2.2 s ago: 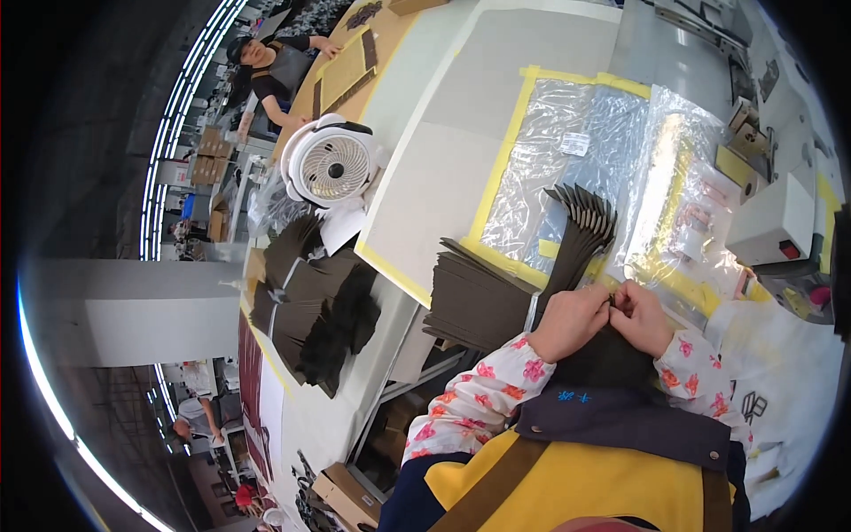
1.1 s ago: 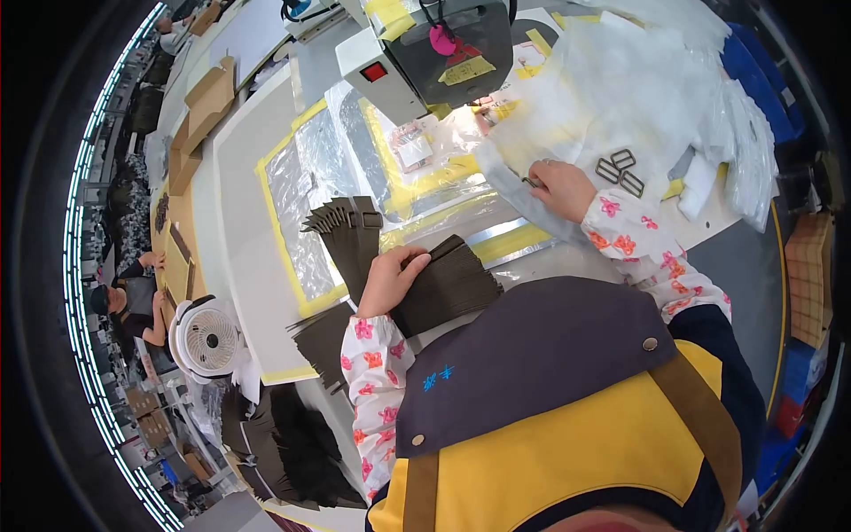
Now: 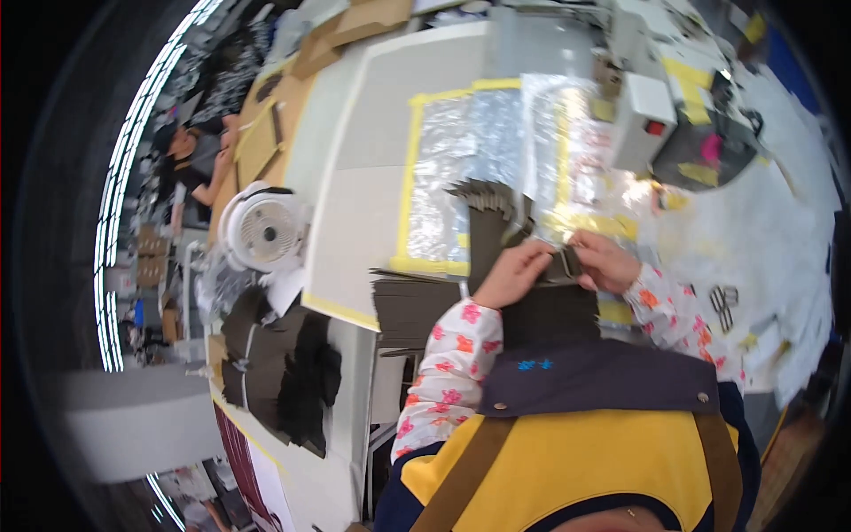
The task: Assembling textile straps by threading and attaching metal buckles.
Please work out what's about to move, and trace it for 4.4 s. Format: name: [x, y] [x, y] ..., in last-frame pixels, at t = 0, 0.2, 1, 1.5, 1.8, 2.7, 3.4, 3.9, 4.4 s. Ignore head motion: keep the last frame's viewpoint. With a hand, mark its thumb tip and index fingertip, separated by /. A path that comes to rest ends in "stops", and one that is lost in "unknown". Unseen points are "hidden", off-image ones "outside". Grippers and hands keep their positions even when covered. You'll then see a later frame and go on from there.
large tied bundle of dark olive straps: [492, 313] [492, 313] [492, 313] [492, 313] [505, 288] [503, 241] [484, 254] [503, 244] [503, 244]
dark olive strap: [548, 262] [559, 259] [527, 251] [505, 194] [518, 195] [535, 181] stops
rectangular metal buckle: [566, 262] [562, 261] [534, 257] [530, 205] [526, 174] [555, 154] stops
rectangular metal buckle: hidden hidden hidden hidden hidden hidden hidden [693, 314] [705, 301]
left hand: [544, 256]/[550, 254] [553, 250]/[558, 246] [530, 264]/[521, 255] [521, 203]/[508, 210] [521, 217]/[505, 188] [484, 291]/[490, 224] [488, 284]/[490, 227] [572, 295]/[584, 271] [579, 288]/[591, 278]
right hand: [571, 248]/[568, 252] [569, 253]/[566, 252] [538, 265]/[544, 263] [564, 231]/[570, 217] [580, 315]/[579, 260] [604, 284]/[610, 228] [570, 274]/[557, 225] [716, 307]/[720, 303] [702, 306]/[706, 304]

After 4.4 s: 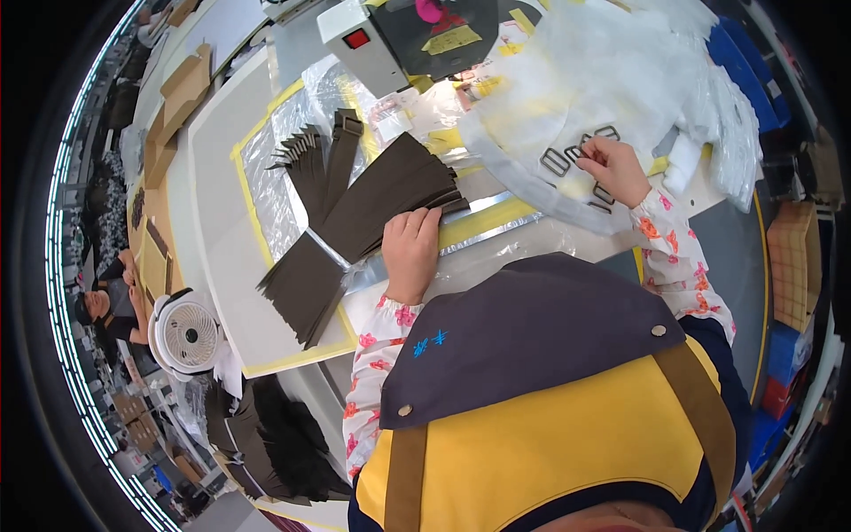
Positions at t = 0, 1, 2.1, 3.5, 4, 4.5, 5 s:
rectangular metal buckle: [578, 157] [469, 212] [448, 231] [423, 244] hidden hidden hidden
rectangular metal buckle: [556, 162] [556, 162] [556, 162] [556, 162] [556, 162] [563, 165] [529, 138]
left hand: [433, 226]/[437, 210] [438, 219]/[443, 216] [416, 207]/[417, 231] [420, 258]/[410, 248] [454, 286]/[446, 280] [439, 223]/[439, 201] [444, 225]/[443, 219]
right hand: [579, 164]/[584, 160] [486, 209]/[483, 202] [447, 216]/[447, 225] [434, 244]/[437, 237] [533, 216]/[536, 210] [565, 161]/[564, 150] [530, 138]/[524, 135]

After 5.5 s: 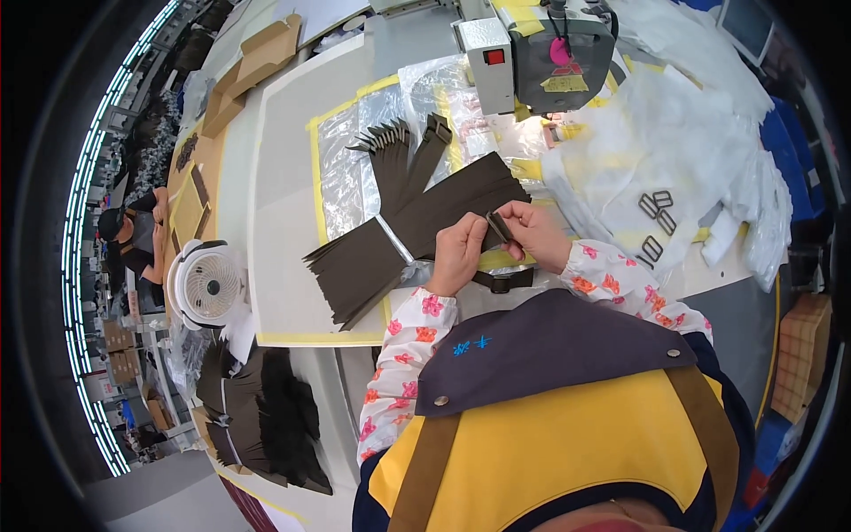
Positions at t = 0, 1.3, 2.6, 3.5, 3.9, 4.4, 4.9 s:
rectangular metal buckle: [499, 227] [490, 255] hidden hidden hidden hidden hidden
rectangular metal buckle: [661, 199] [661, 199] [659, 194] [557, 215] [525, 236] [509, 243] [493, 249]
left hand: [482, 219]/[483, 225] [485, 259]/[480, 257] [509, 256]/[505, 238] [512, 239]/[511, 233] [507, 225]/[504, 230] [498, 221]/[501, 221] [492, 262]/[486, 258]
right hand: [499, 219]/[493, 224] [494, 262]/[496, 260] [665, 204]/[661, 191] [563, 214]/[557, 200] [521, 229]/[516, 225] [503, 234]/[502, 228] [501, 252]/[508, 252]

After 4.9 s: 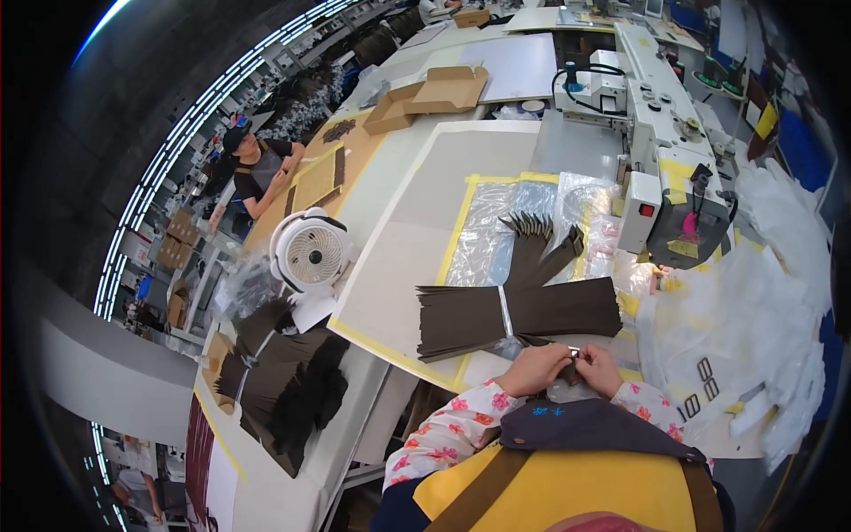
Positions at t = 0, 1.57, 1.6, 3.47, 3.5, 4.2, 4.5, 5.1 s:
rectangular metal buckle: [705, 368] [705, 368] [705, 368] [681, 348] [670, 348] [630, 345] [608, 355] [585, 351]
left hand: [567, 363]/[565, 358] [566, 349]/[570, 339] [566, 350]/[570, 339] [583, 346]/[592, 331] [582, 347]/[591, 332] [586, 346]/[590, 339] [593, 344]/[591, 344] [592, 341]/[593, 340]
right hand: [576, 359]/[581, 362] [568, 367]/[572, 363] [566, 368]/[571, 362] [697, 352]/[697, 352] [683, 350]/[683, 349] [634, 348]/[631, 341] [614, 350]/[609, 346] [593, 346]/[587, 345]

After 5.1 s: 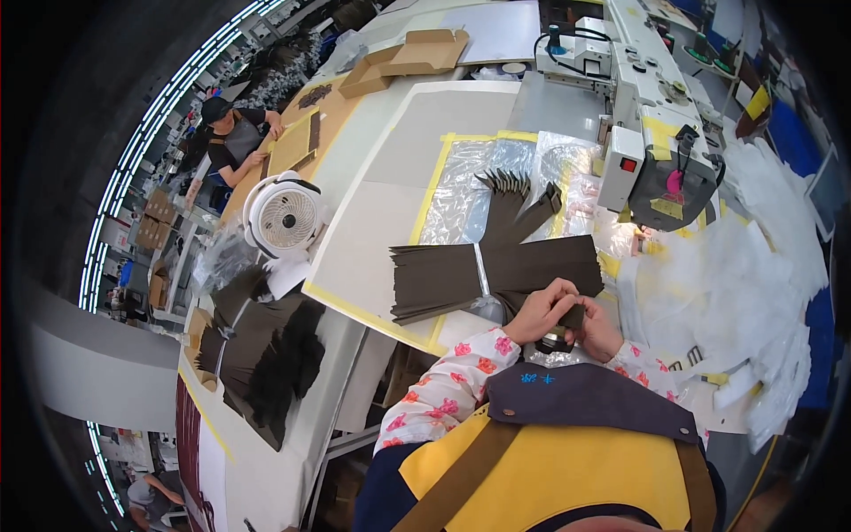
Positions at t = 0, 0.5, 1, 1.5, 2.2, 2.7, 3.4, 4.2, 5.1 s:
rectangular metal buckle: [565, 310] [545, 306] [546, 312] hidden hidden hidden hidden hidden hidden
rectangular metal buckle: [695, 355] [695, 355] [695, 355] [695, 355] [697, 350] [699, 327] [571, 312] [543, 306] [554, 306]
left hand: [572, 299]/[572, 299] [542, 311]/[538, 306] [544, 306]/[539, 301] [552, 341]/[533, 331] [562, 302]/[573, 287] [557, 308]/[566, 297] [561, 294]/[562, 297] [536, 310]/[530, 302] [550, 304]/[546, 300]
right hand: [572, 305]/[567, 305] [548, 307]/[554, 307] [549, 314]/[551, 312] [600, 335]/[604, 332] [692, 357]/[701, 348] [697, 332]/[699, 328] [570, 307]/[566, 312] [546, 314]/[551, 312] [553, 312]/[558, 310]

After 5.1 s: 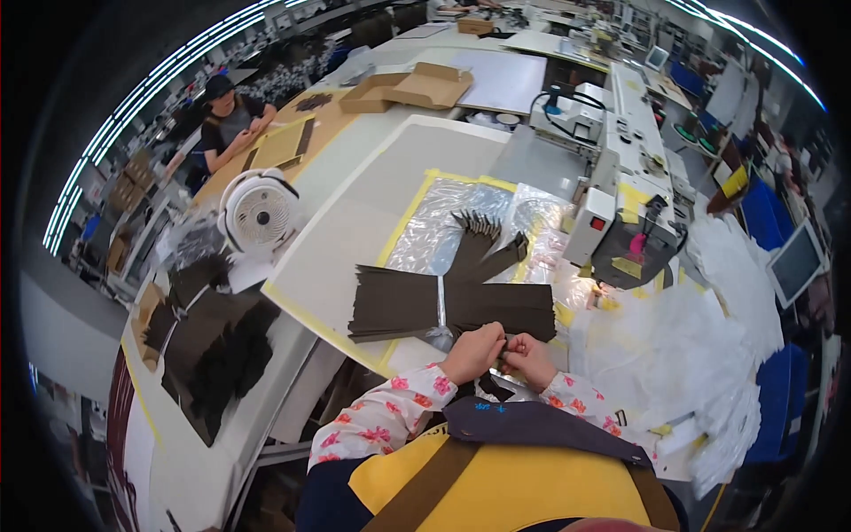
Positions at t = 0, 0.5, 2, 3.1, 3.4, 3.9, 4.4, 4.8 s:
rectangular metal buckle: [621, 418] [621, 418] [619, 414] [556, 346] [527, 337] [512, 338] [496, 336] hidden
left hand: [502, 342]/[498, 338] [499, 352]/[500, 344] [510, 362]/[515, 352] [515, 330]/[513, 329] [515, 327]/[513, 332] [507, 347]/[511, 341] [490, 339]/[489, 331] [513, 362]/[507, 352]
right hand: [503, 352]/[508, 350] [503, 357]/[502, 355] [615, 422]/[626, 412] [561, 352]/[559, 343] [525, 342]/[523, 340] [508, 343]/[509, 343] [495, 347]/[498, 346] [534, 368]/[538, 366]

